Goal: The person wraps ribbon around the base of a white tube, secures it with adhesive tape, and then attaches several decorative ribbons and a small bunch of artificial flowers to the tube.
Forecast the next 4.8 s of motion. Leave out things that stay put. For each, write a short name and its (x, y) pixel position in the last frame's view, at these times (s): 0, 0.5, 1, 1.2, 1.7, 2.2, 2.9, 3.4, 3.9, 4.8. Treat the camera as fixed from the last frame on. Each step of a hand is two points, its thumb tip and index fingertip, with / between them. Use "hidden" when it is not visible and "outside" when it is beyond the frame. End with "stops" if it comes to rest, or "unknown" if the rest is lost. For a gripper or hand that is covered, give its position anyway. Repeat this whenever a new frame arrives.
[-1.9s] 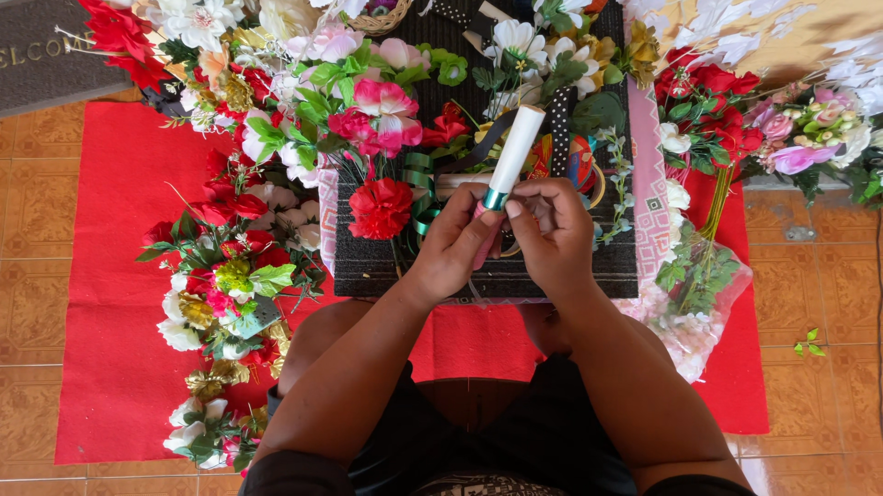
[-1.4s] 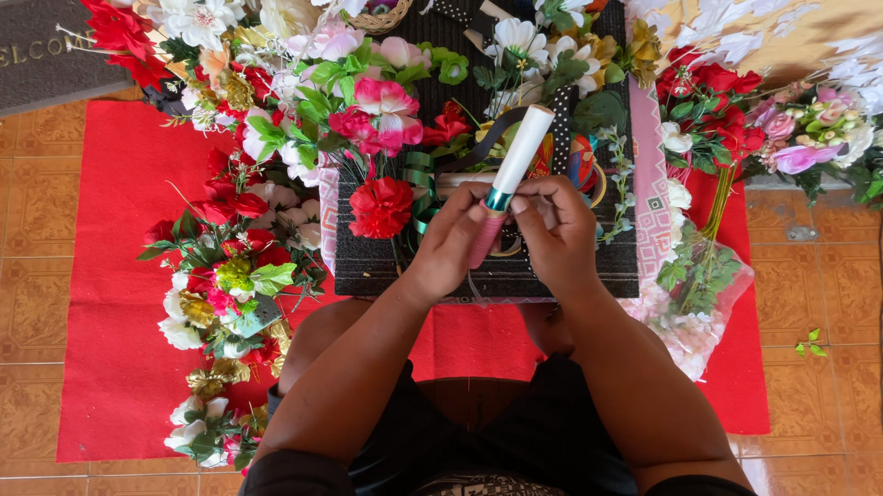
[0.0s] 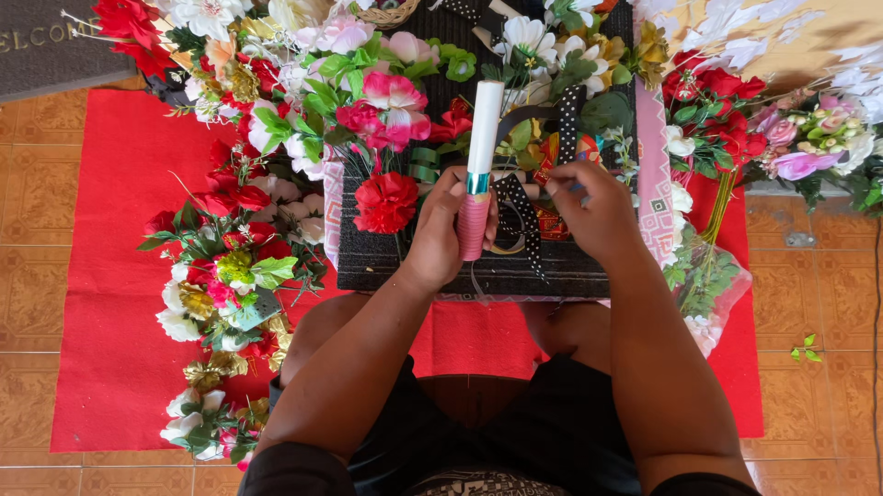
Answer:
white tube with pink and teal wrapping: (480, 169) (466, 163) (453, 166) (450, 170) (460, 170) (461, 161) (481, 176) (481, 177) (496, 185) (464, 161)
black polka-dot ribbon: (526, 214) (524, 216) (519, 211) (519, 210) (517, 213) (509, 212) (524, 221) (528, 227) (522, 221) (499, 201)
left hand: (460, 189)/(487, 183) (455, 182)/(481, 173) (448, 181)/(479, 175) (447, 183)/(482, 181) (458, 188)/(470, 171) (480, 194)/(481, 155) (466, 193)/(497, 190) (467, 193)/(500, 188) (488, 201)/(509, 208) (491, 213)/(485, 191)
right hand: (548, 184)/(549, 175) (539, 231)/(539, 231) (519, 257)/(516, 252) (521, 255)/(518, 250) (512, 274)/(512, 271) (526, 257)/(520, 259) (499, 215)/(491, 185) (496, 223)/(481, 195) (540, 216)/(536, 172) (517, 188)/(492, 193)

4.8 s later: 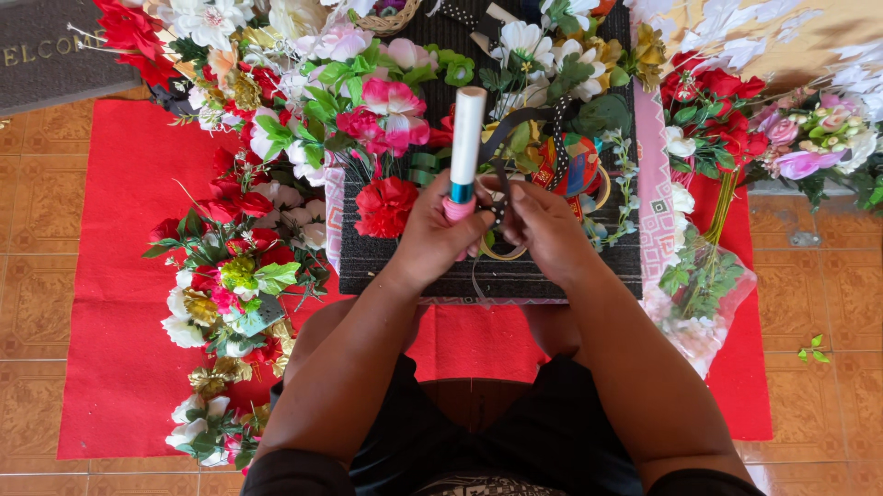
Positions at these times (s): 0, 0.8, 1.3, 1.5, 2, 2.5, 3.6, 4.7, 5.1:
white tube with pink and teal wrapping: (464, 165) (501, 195) (515, 201) (518, 202) (509, 209) (499, 200) (385, 143) (405, 150) (448, 166)
black polka-dot ribbon: (499, 204) (559, 201) (536, 210) (533, 214) (531, 211) (524, 199) (522, 220) stops
teal ribbon spool with colorful label: (573, 163) (573, 163) (573, 163) (573, 163) (573, 163) (573, 163) (573, 163) (578, 164) (552, 163)
left hand: (491, 216)/(484, 194) (490, 206)/(507, 196) (503, 211)/(513, 207) (499, 205)/(511, 213) (495, 196)/(512, 215) (479, 179)/(503, 213) (356, 138)/(406, 136) (376, 144)/(427, 149) (430, 167)/(466, 166)
right hand: (516, 191)/(493, 196) (567, 204)/(554, 202) (529, 208)/(532, 221) (526, 214)/(531, 223) (521, 210)/(533, 216) (536, 204)/(542, 210) (625, 150)/(638, 125) (582, 164)/(595, 166) (562, 175)/(572, 153)

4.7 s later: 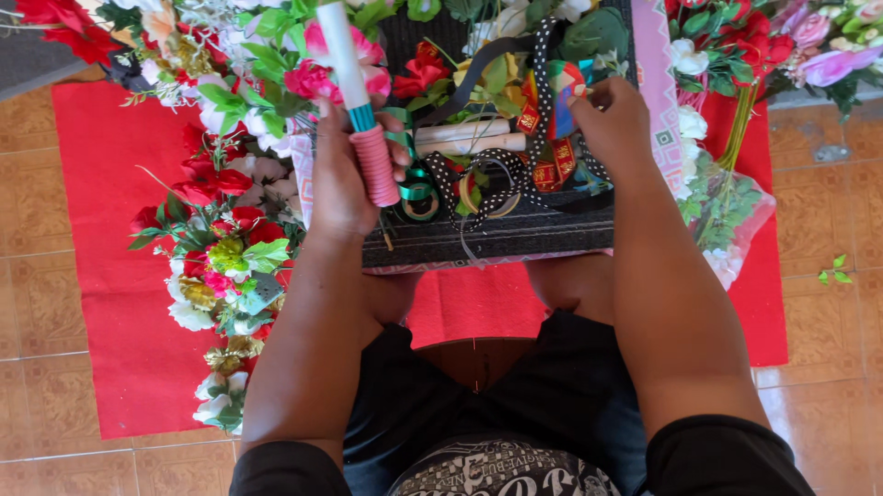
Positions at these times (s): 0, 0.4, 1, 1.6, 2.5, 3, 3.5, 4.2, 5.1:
white tube with pink and teal wrapping: (357, 106) (412, 120) (446, 130) (359, 102) (355, 102) (345, 99) (349, 103) (365, 106) (365, 105)
teal ribbon spool with colorful label: (563, 99) (513, 109) (474, 145) (537, 99) (530, 115) stops
shiny green ribbon roll: (418, 197) (418, 197) (418, 197) (418, 197) (406, 187) (406, 193) (583, 61) (536, 101) (535, 102)
thin translucent white ribbon strip: (465, 237) (465, 237) (465, 237) (465, 237) (465, 237) (465, 237) (465, 237) (465, 237) (488, 184)
left hand: (321, 104)/(385, 102) (390, 124)/(433, 117) (428, 152)/(444, 127) (340, 113)/(361, 99) (336, 109)/(359, 105) (337, 107)/(362, 98) (361, 111)/(363, 115) (375, 115)/(380, 109) (376, 115)/(381, 117)
right hand: (573, 97)/(588, 97) (542, 116)/(551, 88) (490, 153)/(481, 119) (536, 121)/(545, 96) (417, 213)/(399, 204) (409, 210)/(396, 172) (582, 88)/(594, 50) (530, 119)/(540, 86) (534, 154)/(531, 149)

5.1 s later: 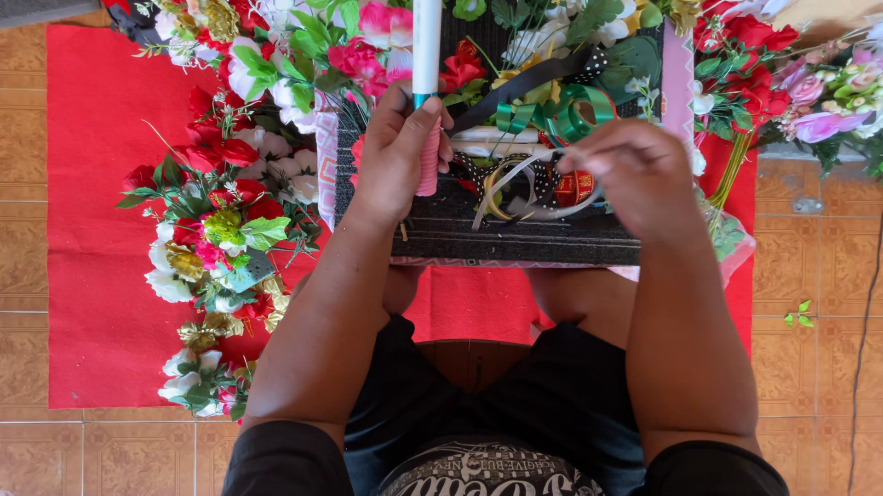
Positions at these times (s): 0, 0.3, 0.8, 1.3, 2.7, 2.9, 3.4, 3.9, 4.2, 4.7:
white tube with pink and teal wrapping: (425, 91) (462, 119) (517, 153) (449, 117) (482, 119) (490, 122) (486, 118) (493, 124) (506, 141) (523, 141)
thin translucent white ribbon strip: (531, 186) (595, 149) (549, 187) (528, 166) (507, 153) (515, 156) (518, 170) (519, 175) (523, 163) (522, 171)
left hand: (435, 103)/(436, 106) (484, 135)/(486, 136) (496, 143)/(531, 152) (488, 136)/(469, 101) (508, 161)/(490, 119) (513, 167)/(499, 124) (511, 164)/(496, 123) (511, 165)/(501, 128) (481, 147)/(510, 137) (495, 151)/(519, 146)
right hand: (586, 162)/(583, 157) (641, 148)/(624, 154) (603, 172)/(591, 196) (576, 163)/(570, 190) (518, 181)/(513, 142) (524, 175)/(521, 165) (529, 169)/(530, 162) (535, 167)/(534, 163) (544, 169)/(543, 162) (532, 171)/(534, 166)

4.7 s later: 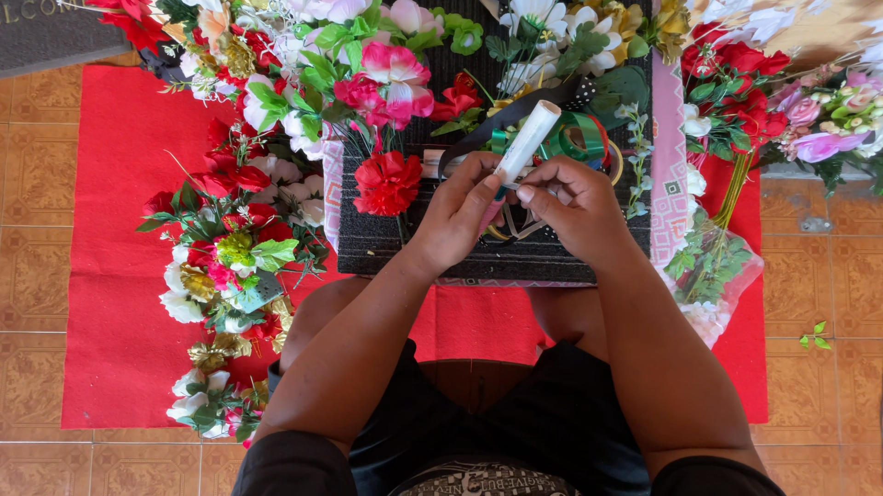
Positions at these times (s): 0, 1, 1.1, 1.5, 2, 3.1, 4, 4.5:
white tube with pink and teal wrapping: (512, 165) (506, 171) (505, 171) (510, 169) (510, 168) (511, 178) (518, 193) (519, 202)
thin translucent white ribbon strip: (515, 193) (511, 192) (511, 192) (509, 211) (511, 219) (520, 217) (527, 228) (526, 228)
left hand: (486, 175)/(509, 170) (482, 172)/(509, 168) (480, 172)/(509, 167) (481, 178)/(509, 161) (482, 180)/(508, 156) (485, 187)/(493, 181) (495, 197)/(500, 189) (500, 200)/(499, 192)
right hand: (523, 193)/(524, 189) (520, 194)/(522, 190) (521, 196)/(523, 191) (514, 199)/(518, 196) (516, 197)/(519, 191) (518, 201)/(521, 194) (502, 218)/(495, 198) (510, 226)/(503, 191)

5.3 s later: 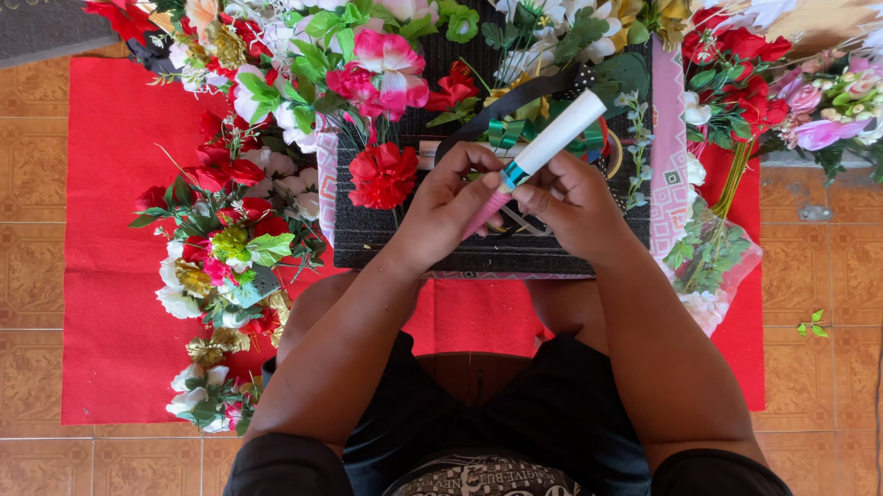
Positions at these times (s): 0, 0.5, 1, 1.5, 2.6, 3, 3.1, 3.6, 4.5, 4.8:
white tube with pink and teal wrapping: (523, 167) (520, 156) (512, 152) stops
thin translucent white ribbon strip: (521, 220) (509, 225) (510, 186) (514, 217) (515, 230) (517, 234) (516, 234) (526, 237) stops
left hand: (492, 175)/(502, 166) (492, 168)/(496, 164) (491, 169)/(497, 165) (482, 170)/(497, 170) (481, 166)/(509, 172) (483, 169)/(511, 174) (484, 170)/(512, 174) (488, 169)/(514, 173) (497, 188)/(508, 189) (499, 194)/(512, 200)
right hand: (520, 189)/(514, 172) (516, 185)/(513, 173) (519, 186)/(522, 183) (525, 191)/(521, 183) (516, 190)/(509, 183) (519, 190)/(515, 183) (526, 191)/(523, 182) (512, 193)/(508, 183) (519, 191)/(511, 195) (514, 199)/(516, 189)

